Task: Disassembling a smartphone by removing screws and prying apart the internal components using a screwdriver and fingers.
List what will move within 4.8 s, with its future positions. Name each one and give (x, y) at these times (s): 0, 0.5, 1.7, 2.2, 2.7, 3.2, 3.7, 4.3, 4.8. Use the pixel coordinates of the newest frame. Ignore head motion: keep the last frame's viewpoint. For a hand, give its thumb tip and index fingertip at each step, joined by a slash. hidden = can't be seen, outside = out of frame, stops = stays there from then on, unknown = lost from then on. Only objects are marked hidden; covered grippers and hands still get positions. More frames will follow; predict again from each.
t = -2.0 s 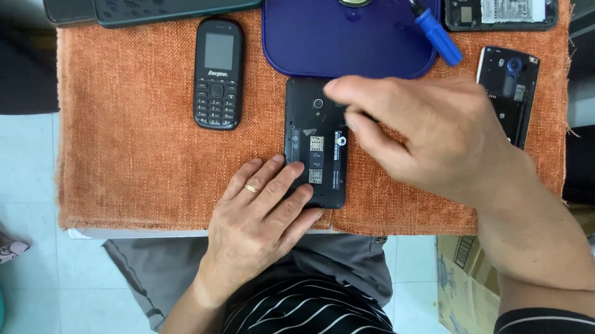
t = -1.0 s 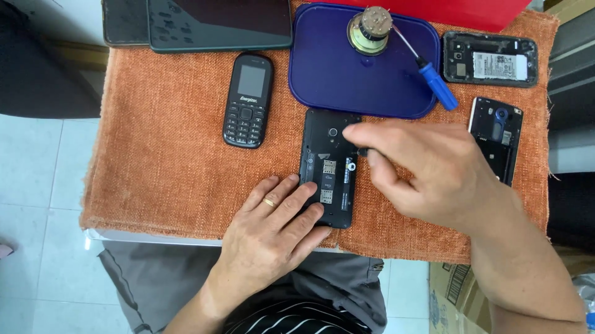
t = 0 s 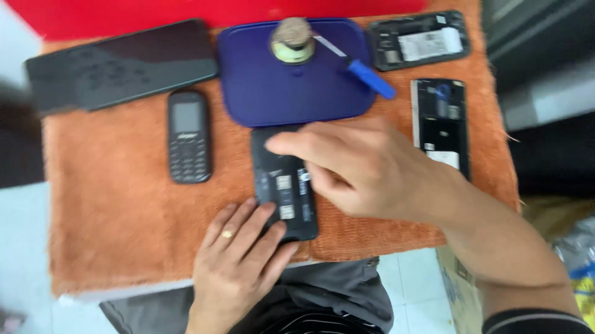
black precision screwdriver: (294, 149) (289, 144) (322, 140) (329, 133) (328, 132) (328, 143) (335, 132) (321, 139) (308, 145)
right hand: (314, 141)/(277, 145) (299, 136)/(288, 135) (310, 133)/(288, 117) (303, 128)/(297, 109) (314, 136)/(294, 110) (314, 143)/(297, 124) (314, 127)/(308, 107) (300, 141)/(283, 149) (308, 141)/(283, 127)

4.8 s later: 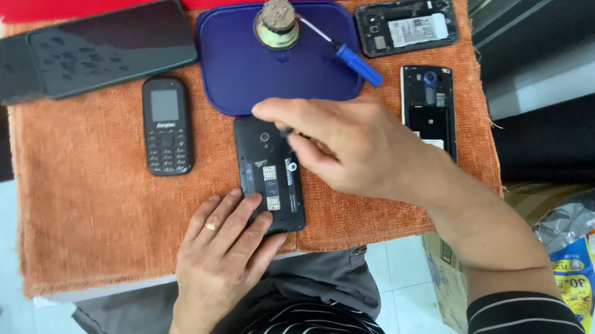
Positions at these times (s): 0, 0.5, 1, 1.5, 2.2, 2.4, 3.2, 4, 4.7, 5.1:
black precision screwdriver: (290, 134) (305, 130) (309, 121) (309, 133) (318, 126) (315, 131) (306, 142) (313, 132) (290, 140) (297, 134)
left hand: (287, 230)/(267, 217) (284, 228)/(272, 210) (284, 228)/(275, 211) (285, 228)/(272, 213) (283, 232)/(268, 202) (285, 231)/(271, 203) (302, 256)/(275, 205) (277, 232)/(267, 214) (285, 229)/(273, 210) (286, 228)/(274, 208)
right hand: (290, 130)/(263, 114) (291, 127)/(269, 107) (293, 116)/(271, 103) (291, 129)/(275, 118) (302, 122)/(287, 103) (303, 133)/(284, 113) (290, 131)/(277, 127) (312, 138)/(288, 126) (291, 128)/(268, 131) (293, 135)/(268, 124)

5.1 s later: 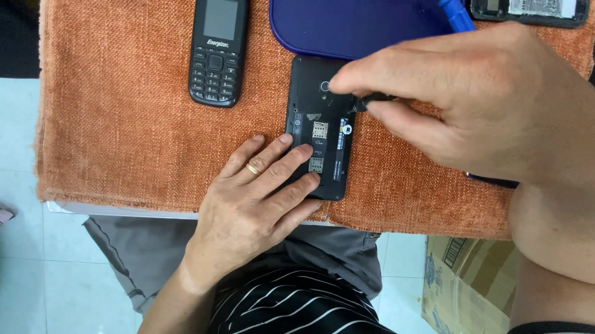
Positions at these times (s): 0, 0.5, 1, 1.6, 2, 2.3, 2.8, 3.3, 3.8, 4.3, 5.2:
black precision screwdriver: (376, 98) (409, 77) (377, 104) (397, 83) (372, 102) (379, 95) (398, 80) (377, 96) (363, 90) (382, 81) (369, 105)
right hand: (368, 98)/(344, 78) (354, 72)/(385, 85) (372, 97)/(346, 86) (361, 63)/(362, 62) (370, 90)/(337, 92) (368, 94)/(336, 92) (360, 77)/(353, 65) (370, 88)/(338, 86) (364, 91)/(352, 79) (367, 89)/(349, 68) (365, 106)/(350, 93)

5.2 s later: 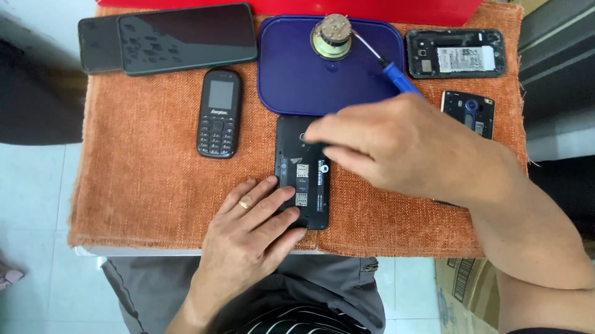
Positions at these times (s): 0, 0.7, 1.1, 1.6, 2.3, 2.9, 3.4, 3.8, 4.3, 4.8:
black precision screwdriver: (328, 147) (354, 142) (352, 132) (339, 144) hidden hidden (348, 141) (353, 136) (343, 142) (349, 133)
right hand: (326, 148)/(313, 140) (340, 152)/(350, 148) (332, 142)/(325, 133) (341, 142)/(318, 136) (333, 149)/(308, 145) (339, 146)/(338, 152) (335, 150)/(332, 140) (339, 147)/(326, 136) (336, 143)/(326, 141) (330, 142)/(316, 134)

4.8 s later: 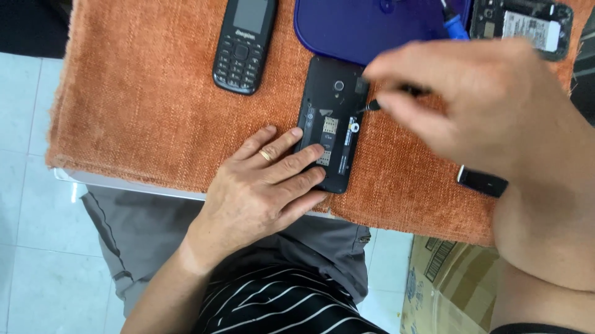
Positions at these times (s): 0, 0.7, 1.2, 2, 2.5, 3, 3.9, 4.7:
black precision screwdriver: (407, 91) (385, 109) (408, 94) (413, 99) (378, 113) (411, 92) (381, 112) (418, 93)
right hand: (381, 99)/(367, 87) (395, 107)/(362, 94) (384, 99)/(378, 77) (396, 108)/(388, 102) (386, 115)/(358, 99) (383, 99)/(376, 89) (379, 118)/(364, 102) (394, 90)/(380, 69)

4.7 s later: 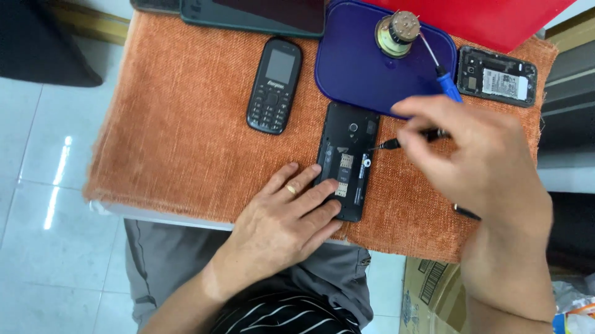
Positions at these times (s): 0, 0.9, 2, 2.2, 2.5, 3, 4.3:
black precision screwdriver: (426, 136) (413, 138) (406, 132) (407, 141) (408, 145) (421, 137) (428, 118)
left hand: (342, 222)/(337, 204) (342, 221)/(335, 206) (339, 220)/(334, 206) (339, 221)/(336, 204) (341, 223)/(341, 203) (344, 223)/(343, 205) (355, 166)/(357, 151)
right hand: (405, 132)/(394, 116) (404, 143)/(388, 123) (386, 127)/(376, 106) (394, 130)/(378, 112) (399, 126)/(379, 110) (413, 128)/(396, 100) (428, 117)/(423, 104)

